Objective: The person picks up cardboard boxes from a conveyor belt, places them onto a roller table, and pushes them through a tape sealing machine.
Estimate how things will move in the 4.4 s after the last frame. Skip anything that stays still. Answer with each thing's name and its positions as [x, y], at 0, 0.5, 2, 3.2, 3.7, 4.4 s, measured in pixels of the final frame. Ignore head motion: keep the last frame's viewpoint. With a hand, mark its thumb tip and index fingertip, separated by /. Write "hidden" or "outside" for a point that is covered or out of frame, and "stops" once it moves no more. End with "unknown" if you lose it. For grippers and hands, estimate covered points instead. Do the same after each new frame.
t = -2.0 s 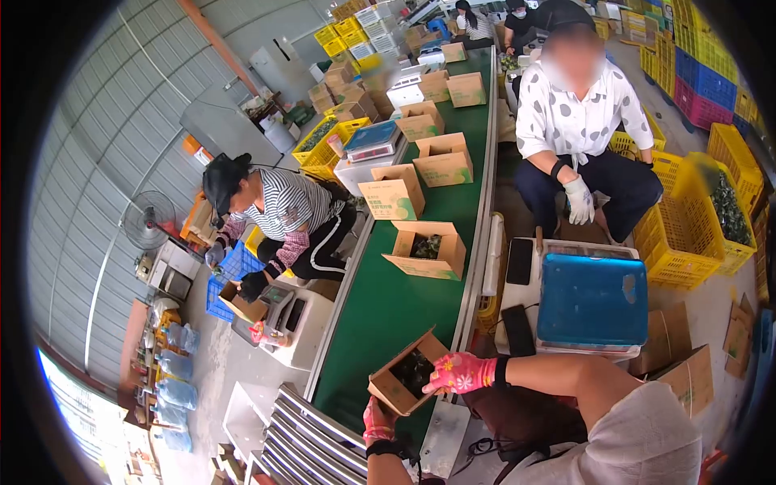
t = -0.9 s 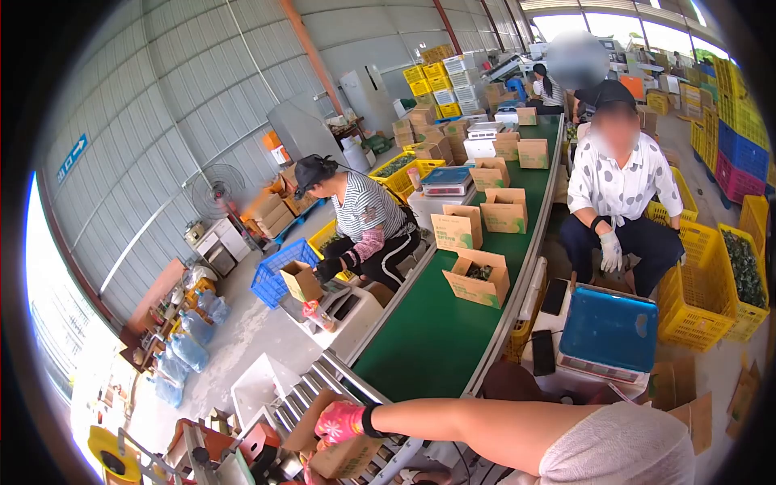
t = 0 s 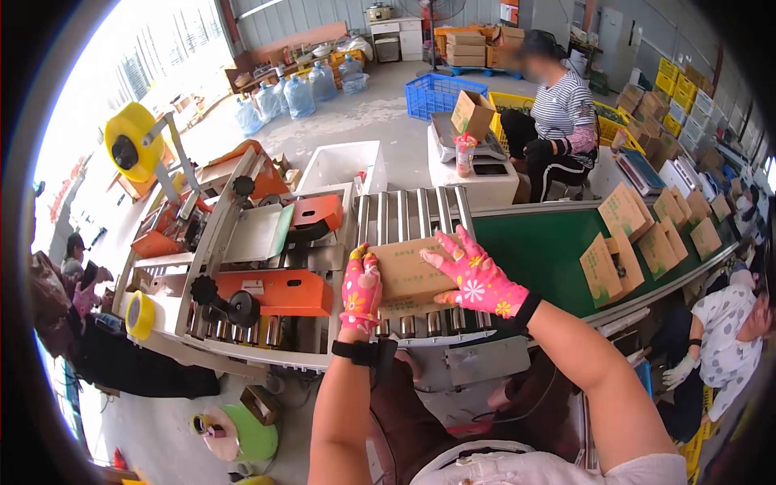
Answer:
small cardboard box with green print: [410, 276] [314, 240] hidden hidden hidden hidden
small cardboard box with green print: [610, 267] [610, 267] [514, 300] [400, 281] [409, 288] [351, 244]
left hand: [368, 253]/[366, 243] [292, 216]/[282, 204] [506, 263]/[502, 272] [371, 266]/[378, 256] [380, 264]/[381, 256] [394, 309]/[377, 291]
right hand: [439, 300]/[427, 252] [330, 259]/[325, 216] [574, 321]/[574, 316] [442, 287]/[446, 262] [452, 316]/[451, 276] [361, 261]/[353, 219]

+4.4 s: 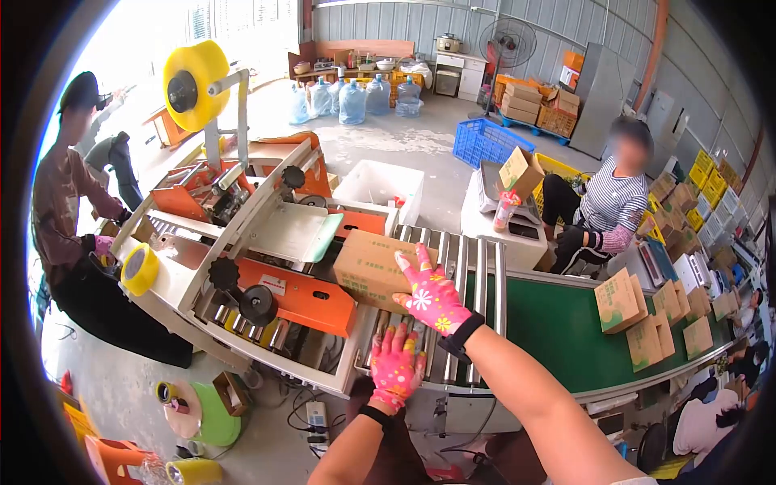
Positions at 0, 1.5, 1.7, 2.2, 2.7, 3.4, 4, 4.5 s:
small cardboard box with green print: [620, 302] [620, 302] [620, 302] [614, 296] [592, 315] [502, 341] [455, 336] [454, 352]
left hand: [418, 350]/[406, 329] [444, 360]/[434, 340] [480, 363]/[469, 346] [495, 361]/[486, 350] [542, 320]/[538, 312] [442, 324]/[454, 328] [422, 317]/[417, 301] [418, 318]/[414, 306]
right hand: [400, 297]/[405, 253] [520, 398]/[512, 383] [580, 344]/[588, 332] [615, 295]/[617, 296] [595, 334]/[593, 336] [541, 386]/[537, 381] [461, 354]/[468, 332] [474, 369]/[477, 339]

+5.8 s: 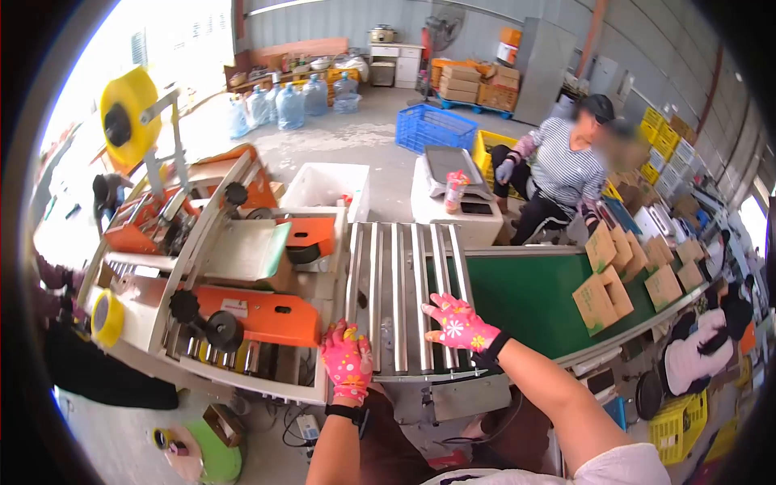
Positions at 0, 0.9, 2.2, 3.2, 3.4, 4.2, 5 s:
small cardboard box with green print: [601, 301] [588, 303] [422, 329] [413, 312] [385, 289] [303, 268] hidden
left hand: [362, 340]/[355, 328] [523, 324]/[523, 311] [388, 336]/[389, 313] [390, 298]/[378, 282] [351, 265]/[346, 250] [299, 248]/[287, 223] [436, 342]/[413, 309]
right hand: [428, 336]/[427, 304] [597, 306]/[599, 307] [468, 363]/[473, 357] [455, 349]/[463, 302] [429, 322]/[431, 275] [361, 354]/[354, 319] [460, 440]/[459, 431]

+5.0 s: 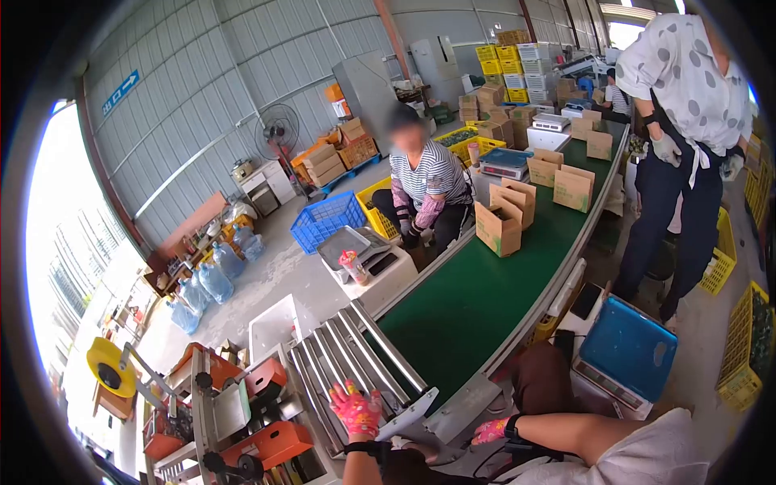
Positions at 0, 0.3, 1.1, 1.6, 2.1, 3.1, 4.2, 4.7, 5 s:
left hand: [375, 394]/[344, 383] [431, 380]/[405, 367] [447, 395]/[417, 375] [451, 415]/[430, 385] [451, 419]/[429, 390] [440, 413]/[424, 392] [437, 415]/[421, 393] stops
right hand: [468, 446]/[471, 439] [479, 420]/[487, 423] [468, 419]/[468, 426] [486, 404]/[502, 389] [479, 408]/[489, 400] [479, 408]/[492, 404] [479, 405]/[484, 416] [477, 413]/[481, 419] [479, 419]/[483, 420]

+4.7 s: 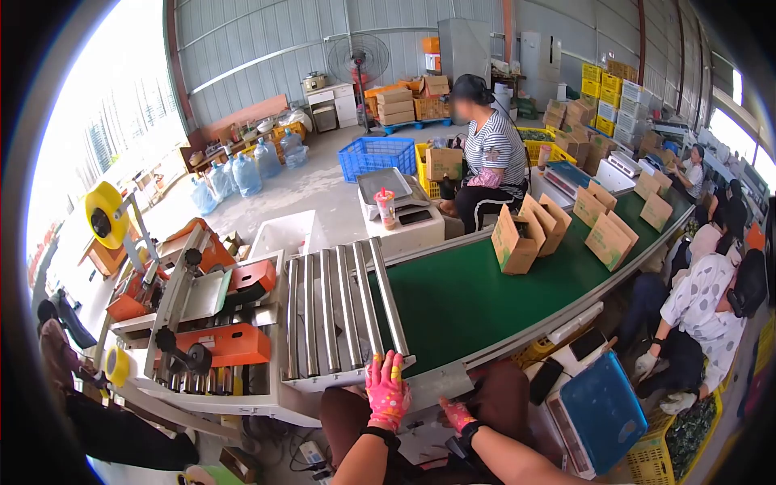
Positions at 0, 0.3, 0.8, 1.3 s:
right hand: [438, 399]/[438, 407] [437, 406]/[440, 408] [454, 400]/[477, 384] [455, 404]/[479, 387]

